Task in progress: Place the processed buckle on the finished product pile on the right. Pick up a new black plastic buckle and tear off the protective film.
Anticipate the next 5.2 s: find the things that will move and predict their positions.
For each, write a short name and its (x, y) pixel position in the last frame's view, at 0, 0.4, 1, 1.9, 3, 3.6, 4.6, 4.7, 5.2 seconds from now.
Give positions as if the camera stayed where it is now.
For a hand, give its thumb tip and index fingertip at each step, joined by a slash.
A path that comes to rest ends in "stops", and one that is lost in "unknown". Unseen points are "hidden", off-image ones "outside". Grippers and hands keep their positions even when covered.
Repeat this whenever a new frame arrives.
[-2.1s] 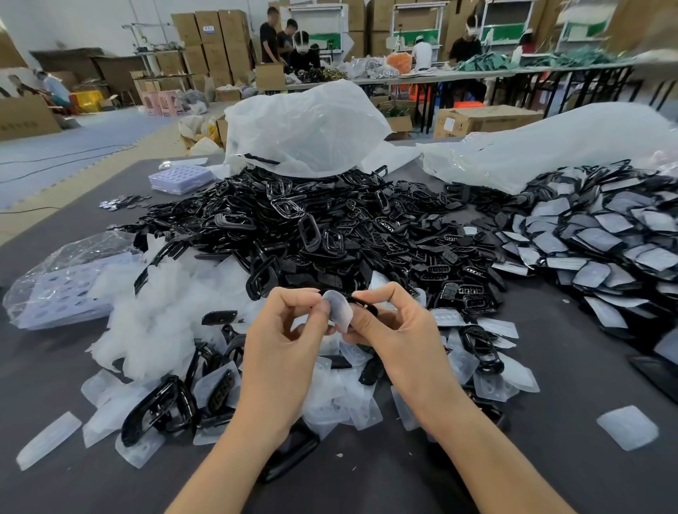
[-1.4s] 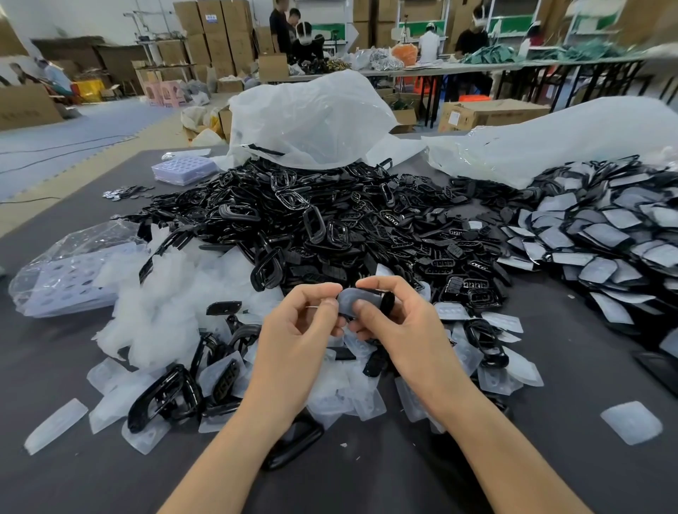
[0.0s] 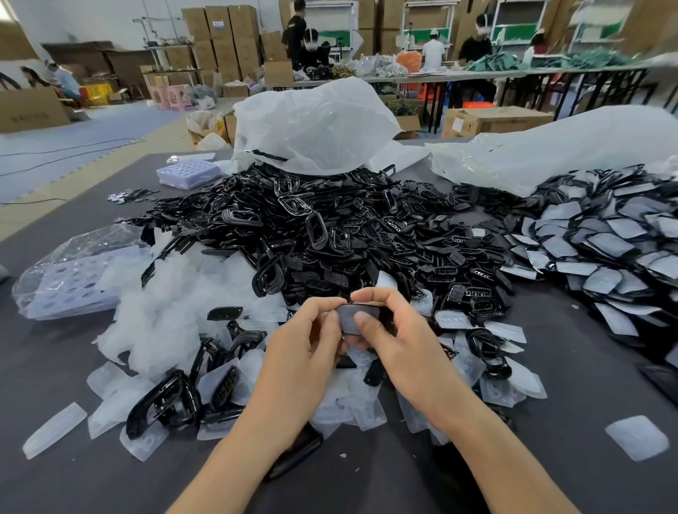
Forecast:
black plastic buckle: (362, 318) (362, 310) (372, 326) (394, 312) (361, 324) (365, 321) hidden hidden hidden
translucent protective film: (357, 319) (355, 311) (369, 328) (395, 314) (357, 324) (360, 322) hidden hidden hidden
left hand: (336, 315)/(354, 305) (337, 313)/(356, 306) (352, 323)/(377, 300) (378, 365)/(408, 328) (343, 314)/(354, 319) (344, 325)/(358, 323) (379, 355)/(358, 342) (344, 331)/(328, 320) (333, 324)/(312, 346)
right hand: (357, 316)/(349, 301) (368, 302)/(357, 292) (356, 315)/(358, 311) (385, 294)/(415, 307) (357, 311)/(347, 304) (370, 315)/(357, 313) (399, 306)/(406, 273) (394, 315)/(394, 293) (384, 317)/(381, 294)

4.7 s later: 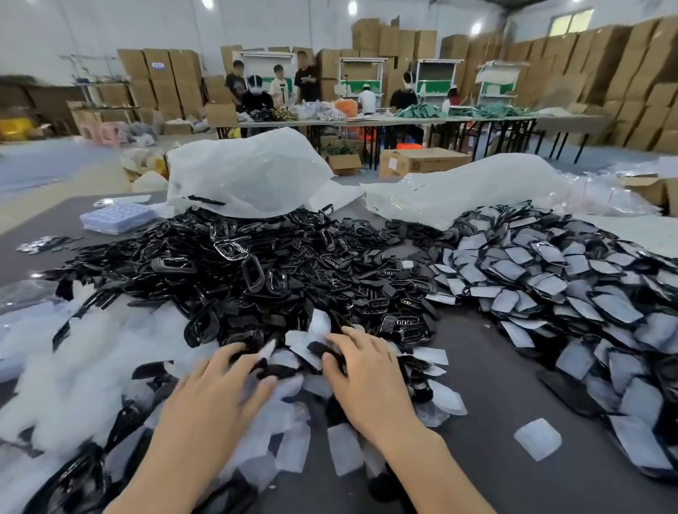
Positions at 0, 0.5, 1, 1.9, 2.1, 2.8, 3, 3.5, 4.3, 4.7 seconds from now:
black plastic buckle: hidden hidden hidden (254, 312) (330, 333) (280, 352) (272, 355) (261, 362) (274, 362) (328, 325)
left hand: (276, 375)/(262, 365) (263, 369)/(241, 395) (260, 367)/(264, 372) (195, 329)/(206, 311) (210, 336)/(221, 316) (252, 345)/(259, 348) (256, 348)/(258, 348) (265, 358)/(264, 334) (265, 361)/(273, 349) (304, 411)/(296, 393)
right hand: (326, 352)/(327, 330) (315, 355)/(313, 333) (282, 383)/(269, 365) (271, 301)/(261, 310) (326, 308)/(316, 321) (300, 336)/(290, 323) (297, 334)/(277, 328) (285, 344)/(262, 342) (276, 359)/(267, 352) (330, 324)/(322, 315)

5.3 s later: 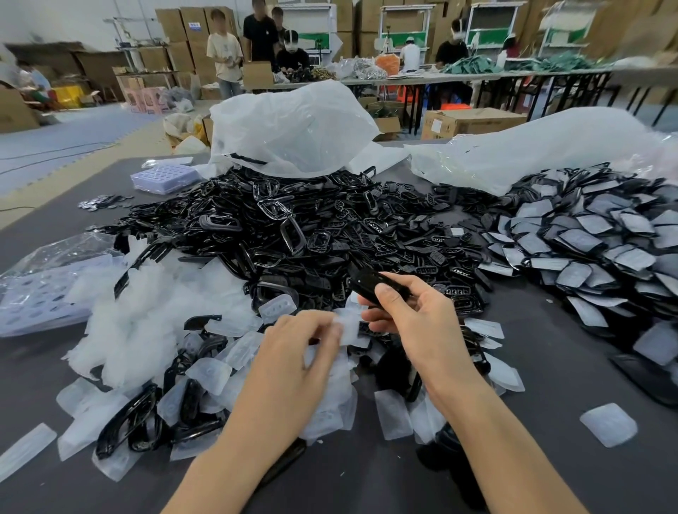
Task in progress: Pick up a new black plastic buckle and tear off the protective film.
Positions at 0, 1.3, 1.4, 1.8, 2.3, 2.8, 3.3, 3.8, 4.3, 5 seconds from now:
black plastic buckle: (379, 288) (377, 288) (369, 296) (343, 310) (329, 315) (350, 316) (346, 316) (351, 318) (354, 339) (363, 328)
translucent protective film: (345, 326) (346, 331) (350, 334) (331, 324) (324, 316) (346, 316) (339, 317) (346, 319) (353, 342) (364, 333)
left hand: (339, 325)/(343, 339) (333, 322)/(355, 313) (336, 323)/(354, 309) (321, 314)/(324, 314) (309, 313)/(313, 305) (325, 323)/(334, 316) (321, 318)/(335, 313) (326, 318)/(343, 310) (331, 328)/(357, 307) (331, 339)/(352, 322)
right hand: (379, 287)/(373, 277) (373, 287)/(369, 274) (362, 294)/(360, 280) (338, 306)/(338, 295) (328, 314)/(326, 298) (335, 314)/(335, 305) (341, 310)/(334, 301) (342, 308)/(332, 304) (338, 328)/(347, 321) (352, 306)/(351, 286)

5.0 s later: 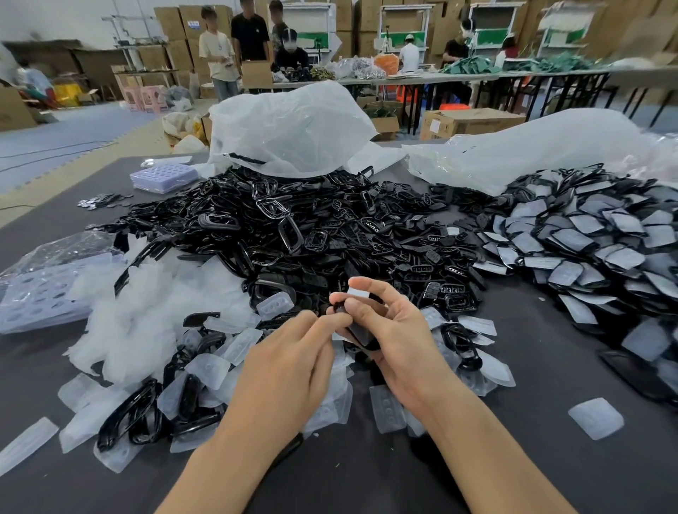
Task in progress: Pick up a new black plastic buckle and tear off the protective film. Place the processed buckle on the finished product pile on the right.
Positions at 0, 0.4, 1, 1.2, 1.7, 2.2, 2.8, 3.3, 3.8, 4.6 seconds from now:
black plastic buckle: (358, 324) (360, 320) (337, 317) (333, 310) (333, 320) hidden hidden hidden hidden hidden
translucent protective film: (359, 329) (360, 322) (337, 318) (330, 310) (329, 321) hidden hidden hidden hidden hidden
black plastic buckle: hidden hidden hidden hidden hidden hidden hidden hidden (394, 315) (415, 316)
left hand: (327, 335)/(348, 318) (351, 365)/(380, 346) (319, 308)/(320, 318) (309, 310)/(308, 313) (309, 309)/(323, 317) (322, 319)/(339, 315) (363, 374)/(366, 370) (351, 334)/(358, 320) (329, 356)/(350, 312) (343, 363)/(355, 340)
right hand: (348, 303)/(347, 284) (355, 301)/(350, 290) (335, 306)/(325, 283) (340, 301)/(328, 292) (340, 313)/(332, 314) (620, 234)/(657, 235) (384, 310)/(381, 302) (363, 342)/(364, 327) (382, 311)/(373, 308) (403, 289)/(393, 294)

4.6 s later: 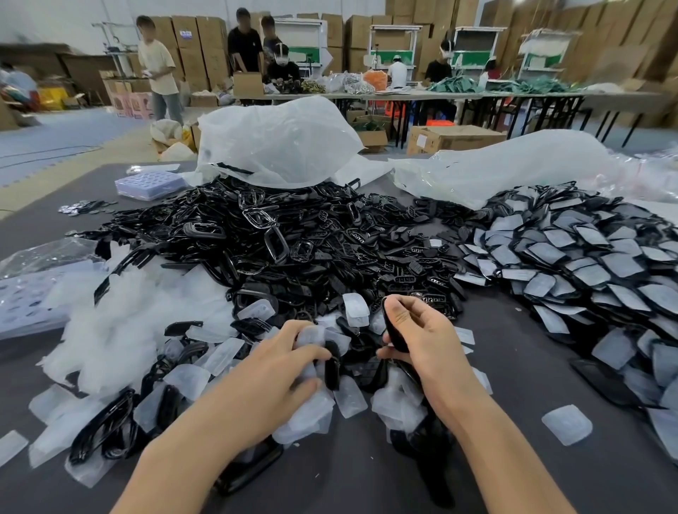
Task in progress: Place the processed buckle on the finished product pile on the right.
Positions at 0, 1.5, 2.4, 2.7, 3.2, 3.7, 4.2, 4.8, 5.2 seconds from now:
black plastic buckle: (396, 326) (372, 328) (343, 332) (362, 316) (323, 322) (334, 328) (331, 334) (364, 310) (353, 308)
small black plastic insert: hidden (311, 323) (320, 312) (316, 307) (319, 324) (334, 328) (331, 334) (364, 310) (353, 308)
translucent protective film: hidden hidden hidden hidden hidden hidden hidden (315, 325) (330, 329)
left hand: (326, 373)/(338, 350) (306, 332)/(318, 316) (320, 323)/(337, 331) (313, 319)/(335, 327) (331, 326)/(337, 346) (329, 325)/(338, 329) (321, 326)/(329, 312) (300, 323)/(302, 317) (316, 317)/(316, 308)
right hand: (385, 299)/(376, 304) (378, 330)/(374, 279) (345, 328)/(337, 315) (365, 313)/(361, 299) (334, 325)/(329, 306) (345, 325)/(334, 307) (335, 337)/(328, 320) (365, 314)/(357, 297) (355, 315)/(345, 299)

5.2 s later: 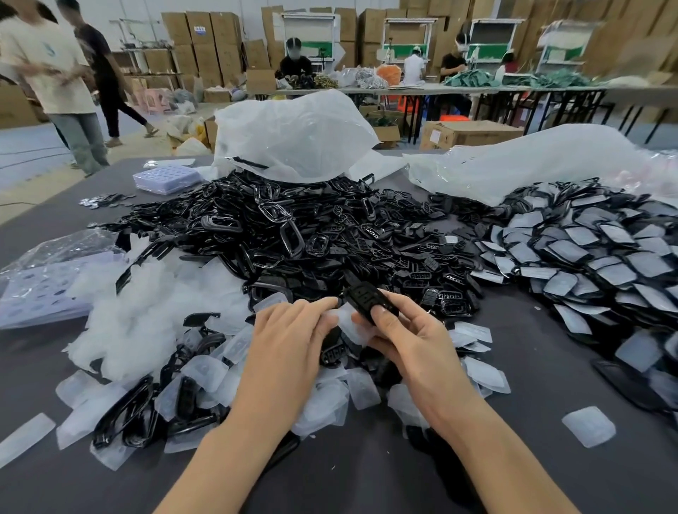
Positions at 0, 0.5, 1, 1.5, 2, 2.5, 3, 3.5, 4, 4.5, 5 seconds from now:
black plastic buckle: (371, 302) (380, 293) (390, 291) (366, 322) (347, 321) (360, 323) (361, 322) (376, 335) (390, 335) (387, 326) (378, 332)
small black plastic insert: (371, 302) (380, 293) (390, 291) hidden hidden hidden hidden hidden hidden hidden hidden
translucent protective film: (347, 322) (339, 315) (362, 317) (355, 323) (348, 322) (357, 324) (359, 322) (374, 337) (391, 338) (388, 328) (378, 335)
left hand: (334, 311)/(333, 302) (327, 305)/(337, 300) (351, 315)/(375, 305) (337, 313)/(343, 314) (345, 319)/(345, 324) (337, 322)/(355, 316) (341, 321)/(357, 320) (352, 331)/(376, 315) (361, 348)/(381, 326) (371, 368)/(398, 337) (344, 335)/(358, 320)
right hand: (372, 310)/(362, 293) (384, 300)/(372, 285) (391, 299)/(389, 279) (355, 321)/(352, 300) (374, 304)/(344, 304) (360, 319)/(355, 309) (369, 314)/(357, 309) (357, 325)/(362, 322) (374, 314)/(398, 327) (379, 311)/(399, 324) (369, 315)/(385, 325)

